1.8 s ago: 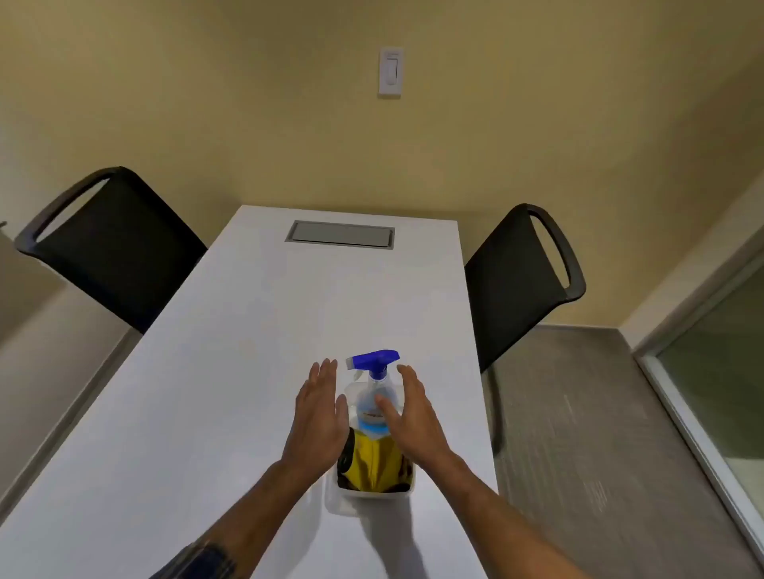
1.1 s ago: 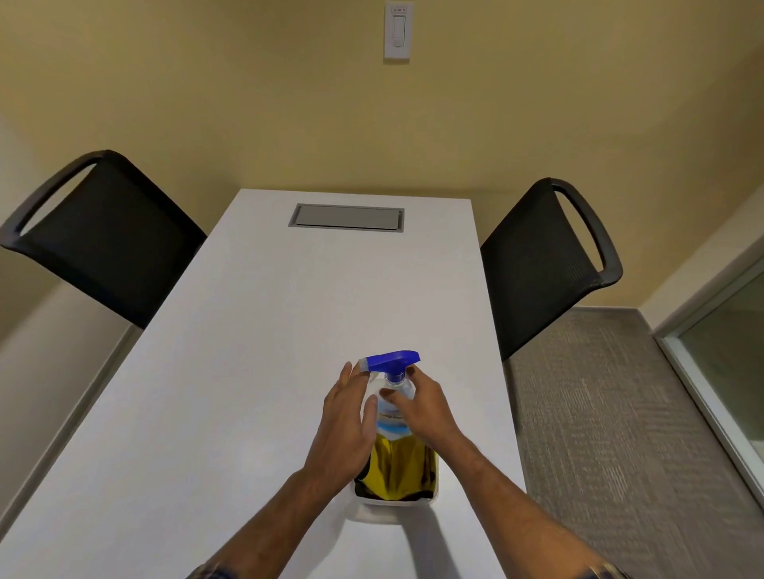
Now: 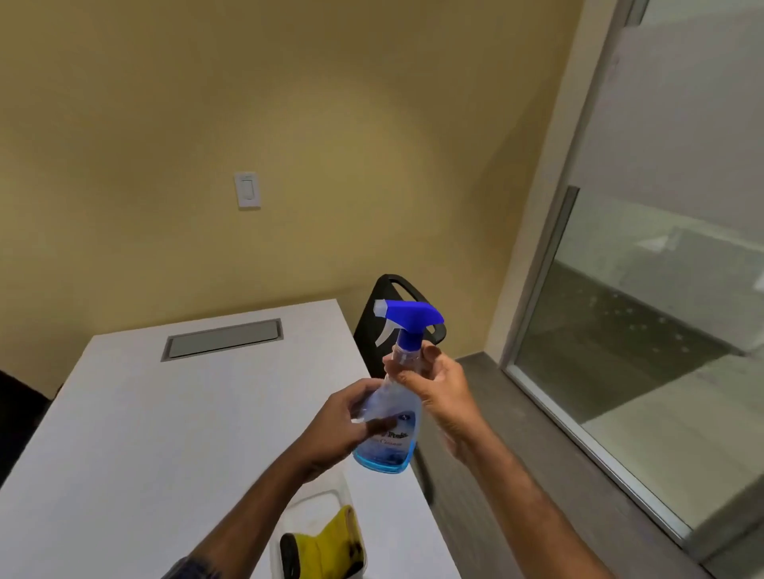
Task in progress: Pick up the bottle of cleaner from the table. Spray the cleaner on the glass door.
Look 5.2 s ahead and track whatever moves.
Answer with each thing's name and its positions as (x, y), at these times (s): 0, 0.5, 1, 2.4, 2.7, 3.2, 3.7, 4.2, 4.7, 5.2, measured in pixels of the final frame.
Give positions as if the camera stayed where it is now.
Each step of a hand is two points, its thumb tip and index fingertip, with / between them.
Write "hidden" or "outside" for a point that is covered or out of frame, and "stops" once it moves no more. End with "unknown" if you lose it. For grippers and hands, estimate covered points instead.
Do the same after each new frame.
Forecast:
blue-nozzle spray bottle of cleaner: (396, 394) (618, 443) outside outside hidden hidden hidden hidden hidden hidden
left hand: (397, 414)/(394, 388) (584, 458)/(599, 429) outside outside outside outside outside outside outside outside
right hand: (386, 363)/(397, 346) (615, 368)/(590, 347) outside outside unknown

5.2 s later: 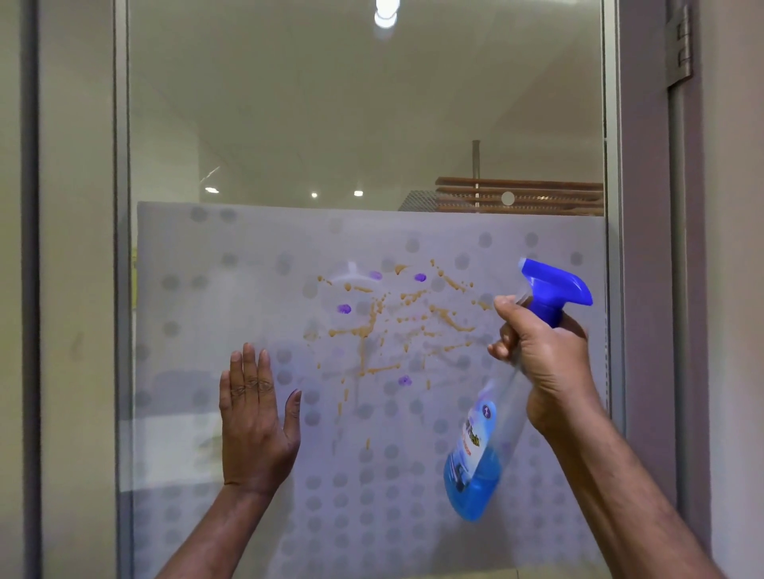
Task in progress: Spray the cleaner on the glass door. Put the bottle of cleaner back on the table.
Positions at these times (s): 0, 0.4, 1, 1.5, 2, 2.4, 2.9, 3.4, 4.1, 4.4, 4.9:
blue-nozzle spray bottle of cleaner: (505, 396) (431, 393) (402, 522) (473, 546) (502, 577) outside outside hidden hidden hidden hidden
left hand: (289, 388)/(253, 354) (290, 389)/(253, 354) (291, 387)/(254, 353) (290, 388)/(254, 353) (349, 462)/(334, 418) outside outside unknown
right hand: (497, 299)/(505, 305) (406, 295)/(413, 299) (361, 454)/(367, 459) (444, 452)/(448, 460) (461, 471)/(461, 471) (493, 539)/(478, 525) outside unknown

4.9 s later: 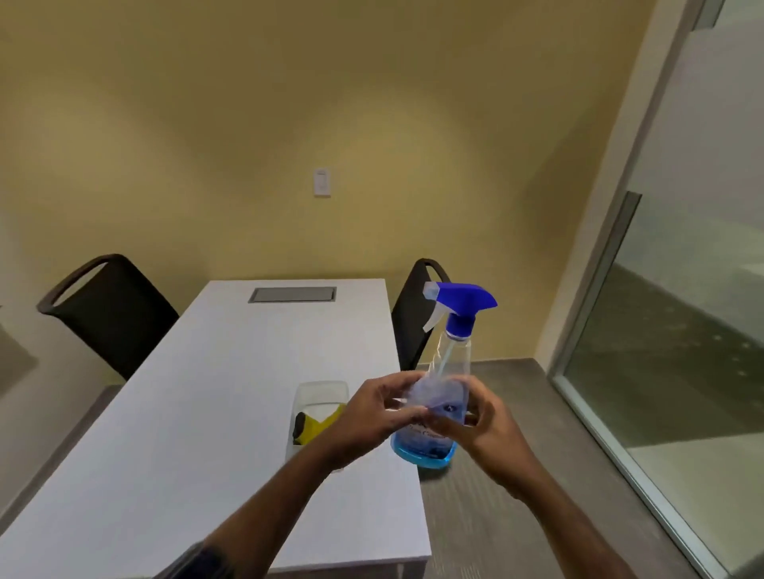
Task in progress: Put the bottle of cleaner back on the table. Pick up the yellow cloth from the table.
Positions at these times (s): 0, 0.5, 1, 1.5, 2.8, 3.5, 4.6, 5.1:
blue-nozzle spray bottle of cleaner: (444, 382) (367, 323) (355, 315) (336, 338) (331, 351) stops
yellow cloth with black trim: (316, 427) (316, 427) (316, 427) (316, 427) (316, 427) (317, 428) (323, 385) (331, 352)
left hand: (433, 399)/(438, 374) (341, 343)/(334, 324) (312, 343)/(304, 331) (300, 368)/(294, 358) (304, 390)/(298, 377) (307, 404)/(300, 387) (299, 376)/(292, 370) (308, 349)/(308, 360)
right hand: (429, 412)/(437, 383) (357, 348)/(367, 327) (351, 330)/(356, 317) (332, 350)/(338, 338) (335, 365)/(338, 359) (320, 425)/(318, 408) (333, 378)/(329, 365) (348, 348)/(345, 335)

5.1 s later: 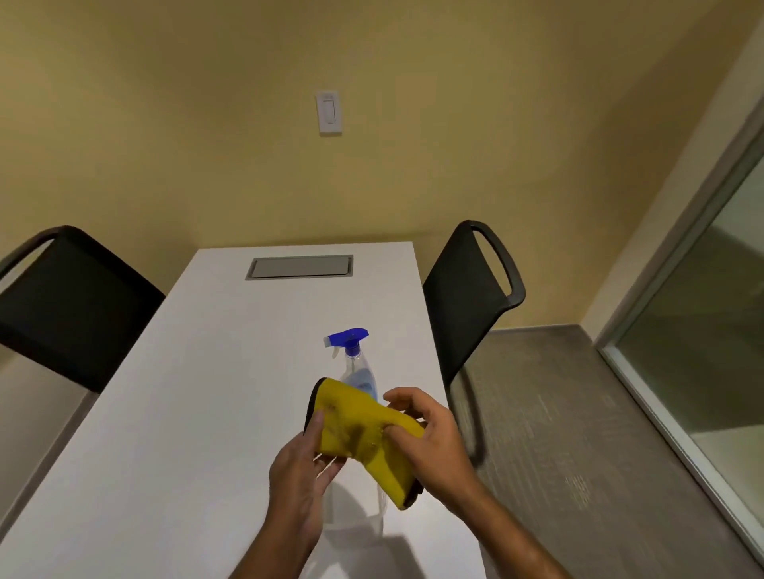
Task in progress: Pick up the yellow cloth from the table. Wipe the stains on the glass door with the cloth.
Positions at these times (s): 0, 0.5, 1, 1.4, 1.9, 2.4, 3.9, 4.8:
yellow cloth with black trim: (363, 433) (421, 430) outside hidden hidden hidden hidden hidden
left hand: (323, 416)/(325, 424) (393, 372)/(402, 365) (680, 494)/(744, 519) unknown
right hand: (390, 423)/(385, 399) (460, 447)/(465, 419) outside unknown

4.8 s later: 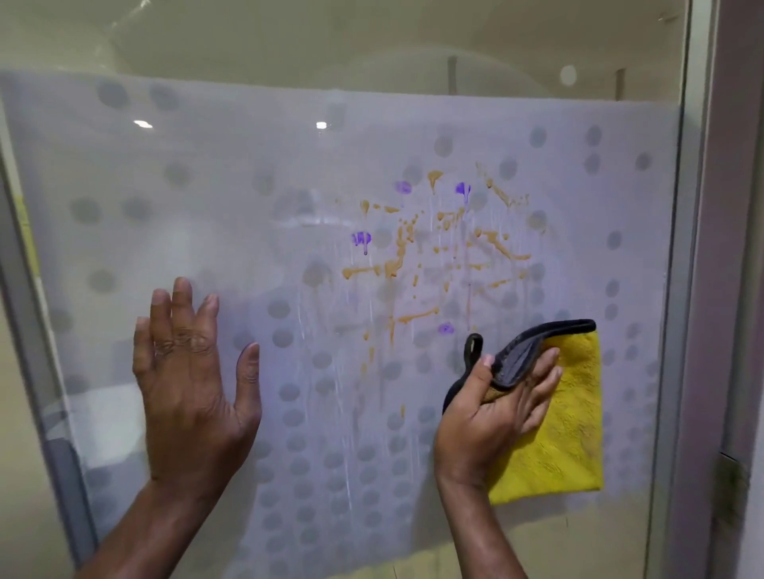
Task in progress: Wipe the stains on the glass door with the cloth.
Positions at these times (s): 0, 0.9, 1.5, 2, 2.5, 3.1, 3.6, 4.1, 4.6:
yellow cloth with black trim: (535, 413) (561, 420) (484, 315) (519, 298) (442, 402) (525, 192) (348, 399) (615, 253) (317, 273)
left hand: (240, 341)/(198, 299) (243, 342)/(198, 292) (245, 341)/(197, 291) (247, 341)/(200, 288) (247, 341)/(201, 288) (245, 342)/(200, 290) (246, 353)/(195, 294) (242, 344)/(194, 292) (226, 352)/(182, 302)
right hand: (488, 358)/(542, 353) (509, 393)/(544, 371) (400, 309)/(431, 261) (456, 264)/(503, 230) (385, 423)/(411, 368) (476, 165)/(521, 146) (309, 427)/(302, 381) (609, 233)/(646, 254) (255, 304)/(256, 240)

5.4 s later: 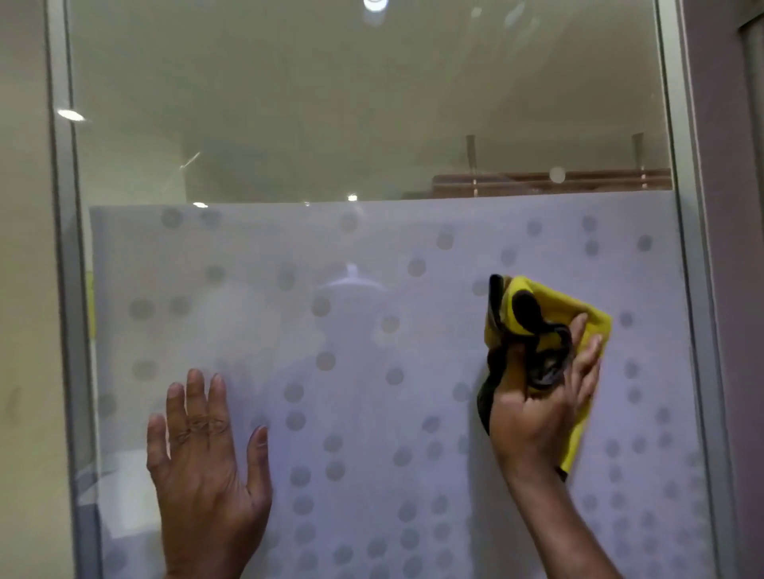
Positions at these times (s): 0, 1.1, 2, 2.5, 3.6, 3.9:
yellow cloth with black trim: (544, 364) (334, 416) (431, 373) (329, 457) (337, 261) (277, 407)
left hand: (254, 425)/(205, 380) (279, 443)/(215, 381) (239, 432)/(207, 384) (239, 434)/(207, 388) (246, 426)/(210, 380) (242, 426)/(198, 390)
right hand: (516, 350)/(566, 313) (279, 476)/(285, 412) (392, 351)/(426, 299) (279, 484)/(280, 419) (298, 271)/(305, 207) (250, 450)/(242, 387)

